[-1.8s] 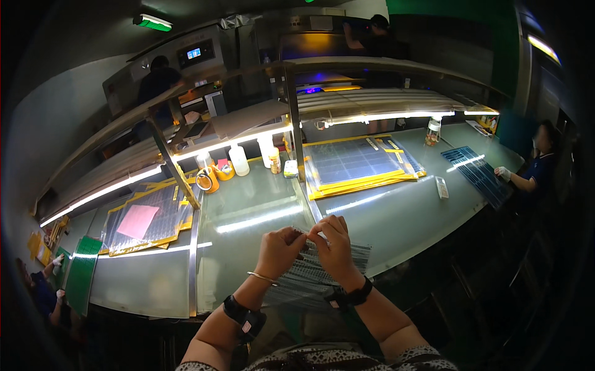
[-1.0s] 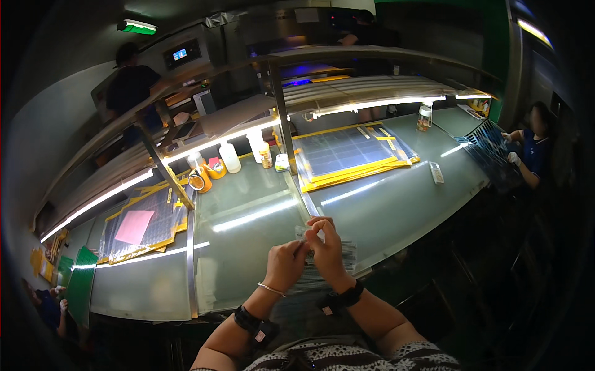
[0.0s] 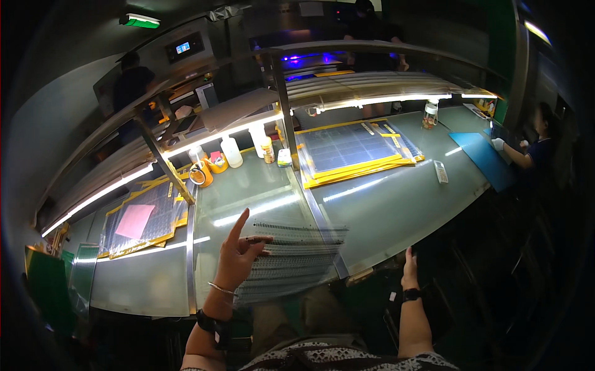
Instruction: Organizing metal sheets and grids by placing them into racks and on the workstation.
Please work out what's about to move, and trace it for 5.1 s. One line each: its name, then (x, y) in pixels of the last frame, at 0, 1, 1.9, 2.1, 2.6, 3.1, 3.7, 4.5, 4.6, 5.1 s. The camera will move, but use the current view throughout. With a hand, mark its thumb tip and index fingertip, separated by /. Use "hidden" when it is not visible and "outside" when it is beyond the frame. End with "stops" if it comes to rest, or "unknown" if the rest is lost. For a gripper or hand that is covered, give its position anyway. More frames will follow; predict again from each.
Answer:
transparent film sheet with black grid pattern: (290, 262) (293, 283) (306, 284) (304, 286) (279, 274) (267, 271) (231, 244) (277, 189) (268, 192) (245, 221)
small yellow-edged plastic sleeve with number label: hidden hidden hidden hidden hidden hidden hidden (160, 218) (148, 223) (148, 224)
left hand: (261, 244)/(251, 214) (288, 252)/(286, 256) (303, 257)/(298, 262) (300, 258)/(296, 263) (241, 250)/(240, 254) (199, 244)/(203, 255) (162, 256)/(176, 261) (168, 237)/(165, 238) (159, 229)/(157, 233) (166, 237)/(156, 226)
right hand: (412, 247)/(411, 246) (300, 246)/(304, 244) (309, 240)/(314, 240) (328, 227)/(330, 229) (448, 236)/(447, 237) (406, 246)/(418, 240) (312, 267)/(298, 256) (330, 178)/(325, 175) (312, 176)/(307, 174) (280, 204)/(277, 205)

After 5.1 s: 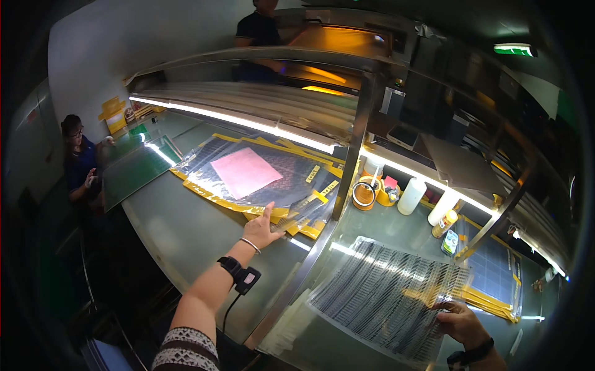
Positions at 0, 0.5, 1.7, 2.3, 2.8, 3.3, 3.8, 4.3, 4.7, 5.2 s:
transparent film sheet with black grid pattern: (390, 297) (390, 314) (336, 346) (319, 331) (313, 339) (314, 337) (304, 325) (281, 300) (366, 298) (319, 262)
small yellow-edged plastic sleeve with number label: (265, 197) (269, 198) (252, 286) (237, 291) (238, 288) (239, 292) (260, 295) (272, 301) (360, 298) (315, 262)
left hand: (275, 227)/(273, 207) (269, 227)/(273, 219) (263, 334)/(259, 334) (271, 340)/(265, 340) (267, 334)/(266, 320) (280, 361)/(282, 326) (290, 319)/(290, 317) (313, 325)/(312, 322) (257, 231)/(258, 220) (250, 173)/(248, 175)
right hand: (441, 314)/(433, 309) (440, 335)/(433, 328) (376, 358)/(374, 354) (346, 341)/(343, 341) (345, 350)/(341, 351) (345, 346)/(343, 345) (329, 337)/(326, 333) (325, 331)/(323, 320) (433, 310)/(428, 297) (376, 286)/(370, 272)

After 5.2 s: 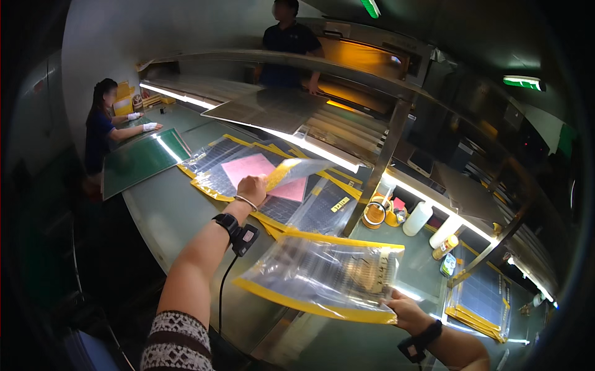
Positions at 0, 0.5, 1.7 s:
transparent film sheet with black grid pattern: (327, 276) (313, 244) hidden
small yellow-edged plastic sleeve with number label: (323, 276) (307, 242) hidden
large yellow-edged sleeve with pink paper: (265, 178) (259, 182) (237, 203)
brown metal grid sheet: (265, 109) (265, 109) (269, 155)
left hand: (264, 182)/(261, 184) (264, 222)/(268, 215) (292, 200)/(297, 220)
right hand: (381, 302)/(376, 289) (339, 270)/(340, 259) (334, 230)/(317, 222)

